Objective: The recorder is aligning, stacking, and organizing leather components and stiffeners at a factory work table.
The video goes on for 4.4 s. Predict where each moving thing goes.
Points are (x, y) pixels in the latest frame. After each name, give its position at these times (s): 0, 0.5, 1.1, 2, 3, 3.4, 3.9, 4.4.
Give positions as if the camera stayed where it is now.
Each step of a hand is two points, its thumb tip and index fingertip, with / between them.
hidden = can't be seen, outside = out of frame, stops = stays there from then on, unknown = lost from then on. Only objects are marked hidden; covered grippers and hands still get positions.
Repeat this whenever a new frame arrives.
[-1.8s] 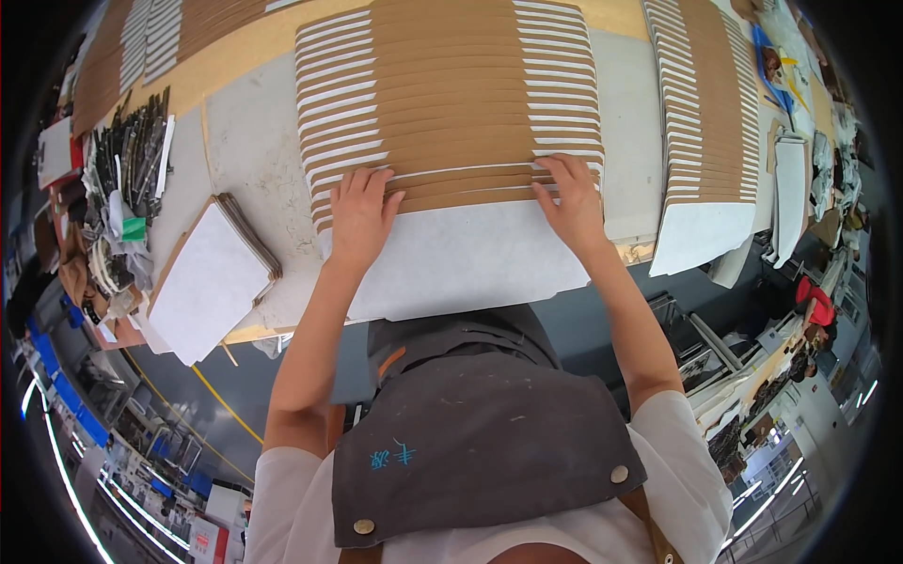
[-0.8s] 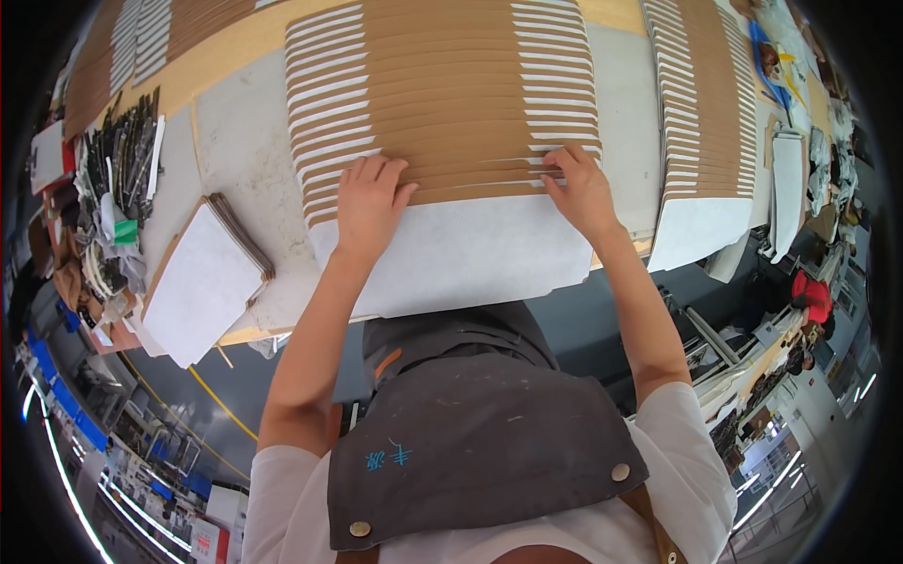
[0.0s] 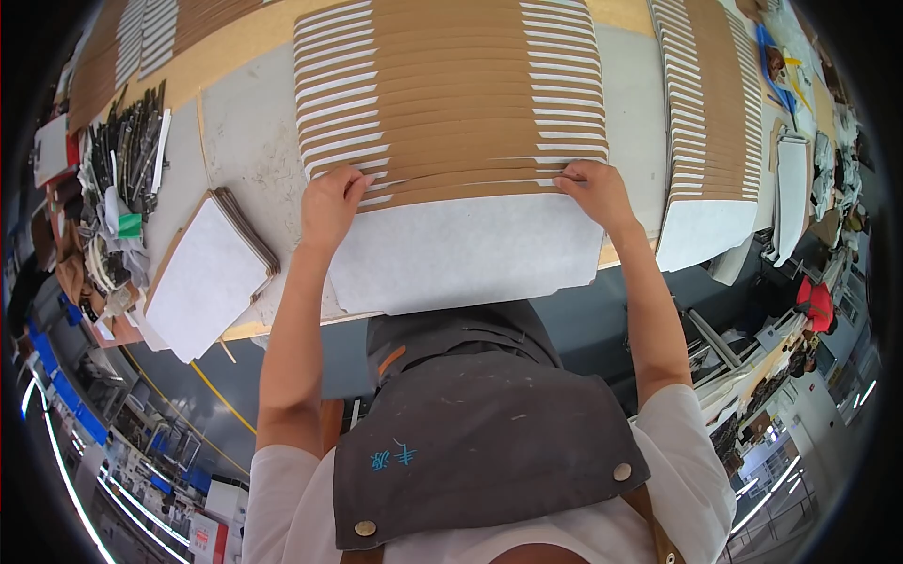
left hand: (369, 182)/(359, 184) (365, 191)/(358, 191) (405, 215)/(396, 207) (394, 188)/(386, 171) (347, 207)/(337, 206) (348, 206)/(329, 207) (363, 199)/(344, 183) (395, 210)/(388, 200)
right hand: (559, 181)/(568, 180) (571, 183)/(580, 182) (553, 202)/(558, 186) (562, 171)/(563, 162) (598, 180)/(610, 197) (595, 192)/(603, 202) (589, 182)/(595, 163) (550, 188)/(553, 173)

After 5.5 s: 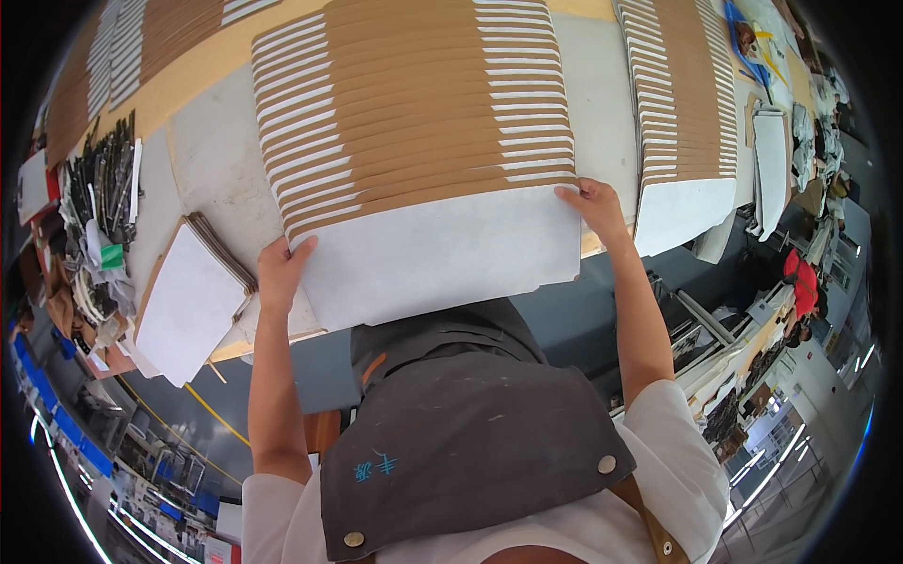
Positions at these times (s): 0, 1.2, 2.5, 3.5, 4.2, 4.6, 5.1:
fanned brown leather panels with white stiffeners: (437, 234) (434, 237) (430, 234) (422, 221) stops
small stack of white-backed leather panels: (190, 298) (190, 298) (190, 298) (190, 298) (181, 307) (176, 312) (167, 324)
left hand: (312, 239)/(307, 246) (345, 220)/(335, 221) (381, 203)/(376, 175) (405, 175)/(388, 131) (209, 258)/(181, 246) (190, 263)/(176, 252) (187, 262)/(183, 262)
right hand: (559, 191)/(567, 198) (544, 193)/(544, 180) (494, 199)/(493, 165) (478, 157)/(497, 116) (387, 144)/(391, 102) (221, 239)/(205, 216) (225, 230)/(206, 219)

